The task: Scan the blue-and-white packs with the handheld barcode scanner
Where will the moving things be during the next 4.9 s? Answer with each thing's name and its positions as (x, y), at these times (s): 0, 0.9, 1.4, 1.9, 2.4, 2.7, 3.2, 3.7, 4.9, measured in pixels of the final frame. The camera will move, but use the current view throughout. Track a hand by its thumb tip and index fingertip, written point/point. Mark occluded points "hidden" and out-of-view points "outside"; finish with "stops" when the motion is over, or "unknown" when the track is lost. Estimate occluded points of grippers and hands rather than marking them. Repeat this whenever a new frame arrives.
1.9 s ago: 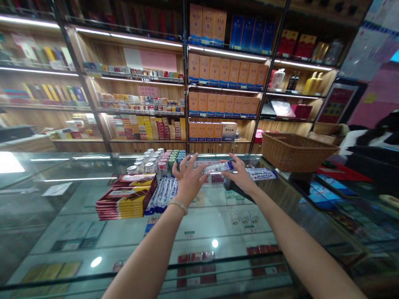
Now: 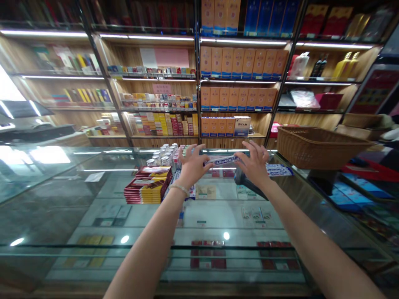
blue-and-white pack: (223, 161) (180, 181) (170, 185) (171, 185) (177, 183) (177, 183) (177, 183) (177, 183) hidden
left hand: (211, 164)/(208, 164) (171, 192)/(170, 198) (168, 196)/(169, 201) (170, 197)/(171, 194) (174, 193)/(174, 185) (184, 182)/(180, 166) (209, 168)/(205, 152) (239, 160)/(235, 148) (268, 164)/(267, 154)
right hand: (236, 160)/(236, 156) (192, 169)/(189, 167) (185, 172)/(179, 174) (184, 174)/(179, 175) (185, 172)/(174, 168) (188, 171)/(179, 160) (225, 159)/(221, 147) (258, 153)/(256, 140) (285, 162)/(284, 152)

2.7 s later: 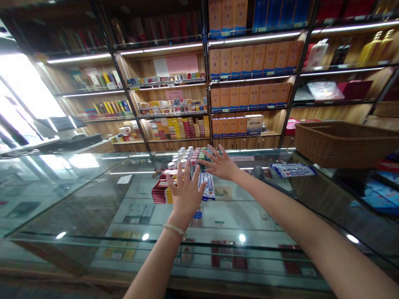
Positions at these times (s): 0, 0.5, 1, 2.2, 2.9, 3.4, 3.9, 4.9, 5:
blue-and-white pack: hidden hidden hidden (297, 163) (296, 164) (295, 164) (295, 162) (251, 151) (245, 154)
left hand: (204, 182)/(199, 167) (227, 168)/(223, 153) (256, 160)/(252, 147) (287, 162)/(285, 152) (285, 171)/(283, 165) (284, 171)/(282, 170) (283, 166)/(284, 169) (234, 154)/(236, 154) (229, 158)/(230, 156)
right hand: (206, 171)/(197, 161) (242, 159)/(237, 147) (276, 151)/(273, 139) (307, 160)/(304, 149) (308, 170)/(304, 161) (308, 170)/(306, 167) (307, 171)/(306, 169) (268, 151)/(264, 147) (262, 154)/(258, 150)

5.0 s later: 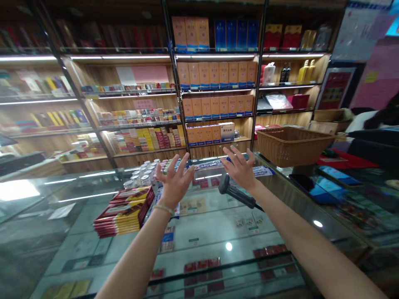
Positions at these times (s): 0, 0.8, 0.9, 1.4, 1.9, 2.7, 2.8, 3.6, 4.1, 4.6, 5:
gray handheld barcode scanner: (236, 192) (236, 192) (236, 192) (236, 192) (236, 192) (236, 192) (230, 188) (235, 172) (218, 192) (218, 192) (220, 181)
blue-and-white pack: (208, 167) (204, 174) (204, 174) (206, 178) (207, 181) (199, 177) (198, 176) (196, 175) stops
left hand: (193, 172)/(194, 171) (188, 177)/(186, 179) (188, 177)/(187, 181) (196, 182)/(194, 173) (200, 186)/(199, 182) (190, 182)/(189, 179) (190, 182)/(189, 179) (187, 182)/(187, 178) stops
right hand: (225, 164)/(221, 161) (221, 171)/(220, 170) (221, 172)/(221, 173) (220, 174)/(220, 178) (218, 176)/(218, 180) (220, 199)/(232, 183) (223, 198)/(232, 185) (225, 180)/(227, 174) (213, 208)/(213, 194) (215, 206)/(214, 193) (220, 192)/(221, 182)

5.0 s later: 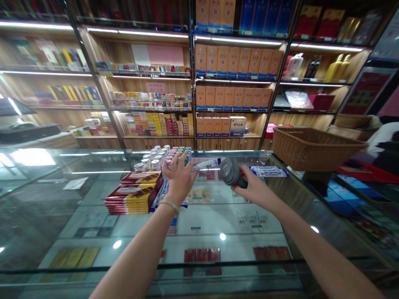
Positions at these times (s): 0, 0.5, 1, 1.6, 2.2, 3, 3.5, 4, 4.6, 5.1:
gray handheld barcode scanner: (234, 175) (237, 179) (237, 184) (238, 183) (242, 189) stops
blue-and-white pack: (206, 164) (208, 164) (209, 165) (209, 164) (213, 165) (220, 170) (221, 173) (220, 175) (223, 170) (203, 177)
left hand: (197, 170)/(196, 166) (198, 170)/(196, 166) (199, 171)/(198, 167) (200, 170)/(199, 167) (203, 171)/(202, 166) (211, 172)/(208, 171) (211, 173)/(208, 174) (209, 173)/(208, 176) (208, 175)/(206, 172) (189, 189)/(188, 186)
right hand: (233, 186)/(235, 176) (237, 187)/(237, 176) (237, 192)/(237, 181) (236, 192)/(238, 180) (230, 171)/(229, 158) (229, 169)/(230, 169) (228, 173)/(230, 172) (229, 175)/(230, 170) (236, 169)/(236, 164) (217, 168)/(215, 163)

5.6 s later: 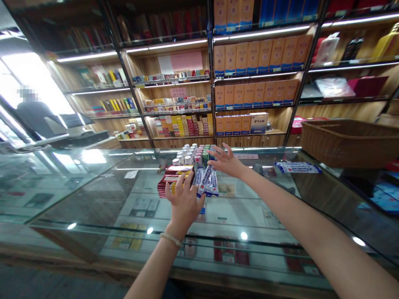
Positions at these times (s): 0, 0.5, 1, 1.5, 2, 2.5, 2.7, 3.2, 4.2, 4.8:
left hand: (203, 193)/(199, 190) (199, 192)/(198, 187) (198, 192)/(196, 184) (201, 191)/(198, 179) (207, 182)/(203, 168) (239, 169)/(237, 156) (253, 165)/(251, 152) (273, 160)/(271, 149) (288, 165)/(286, 154) (285, 167)/(285, 163)
right hand: (214, 167)/(210, 164) (205, 169)/(200, 168) (203, 171)/(199, 170) (204, 170)/(197, 162) (218, 166)/(212, 155) (250, 158)/(245, 147) (268, 155)/(263, 143) (296, 154)/(292, 142) (313, 160)/(312, 147) (308, 166)/(305, 158)

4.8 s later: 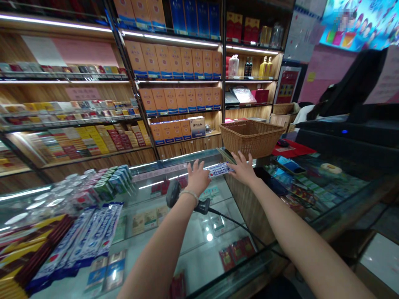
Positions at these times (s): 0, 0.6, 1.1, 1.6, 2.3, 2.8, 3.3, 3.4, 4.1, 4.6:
blue-and-white pack: (218, 169) (219, 170) (215, 171) (192, 171) (136, 191) (128, 203) (130, 204) (128, 205) (122, 208) (118, 214)
left hand: (209, 180)/(210, 175) (208, 178)/(208, 175) (205, 178)/(206, 178) (183, 169)/(185, 170) (139, 187)/(141, 189) (134, 191)/(140, 192) (137, 192)/(142, 193) (137, 193)/(141, 191) (144, 201)/(142, 192) (140, 198)/(143, 199)
right hand: (229, 172)/(226, 165) (231, 172)/(230, 168) (230, 169)/(230, 169) (214, 162)/(214, 162) (181, 173)/(182, 174) (176, 182)/(178, 177) (173, 188)/(173, 180) (174, 188)/(173, 180) (174, 189)/(173, 180) (173, 189)/(175, 188)

